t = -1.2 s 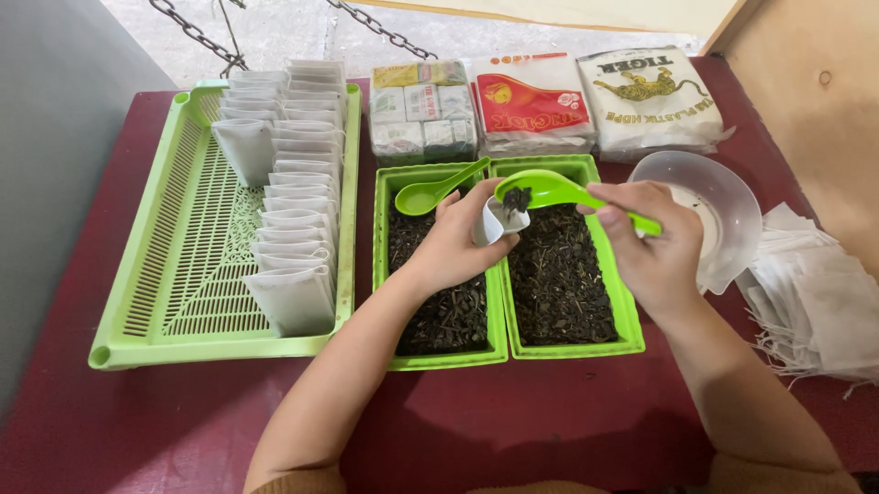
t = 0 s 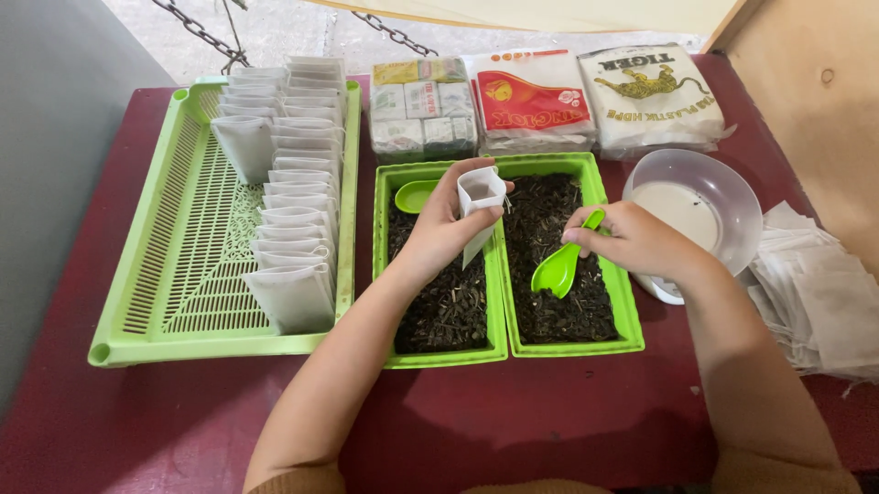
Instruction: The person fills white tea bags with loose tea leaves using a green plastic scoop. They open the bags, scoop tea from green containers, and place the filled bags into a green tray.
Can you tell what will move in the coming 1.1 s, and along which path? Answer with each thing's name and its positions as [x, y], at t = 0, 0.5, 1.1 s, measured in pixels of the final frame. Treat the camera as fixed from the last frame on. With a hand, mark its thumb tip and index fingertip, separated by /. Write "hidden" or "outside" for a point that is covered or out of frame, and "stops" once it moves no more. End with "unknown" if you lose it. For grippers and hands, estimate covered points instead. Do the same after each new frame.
green plastic scoop: [567, 257] [591, 223] [571, 188]
left hand: [501, 213]/[495, 161] [503, 220]/[498, 166] [514, 233]/[510, 191]
right hand: [579, 235]/[571, 247] [609, 186]/[601, 201] [608, 188]/[593, 182]

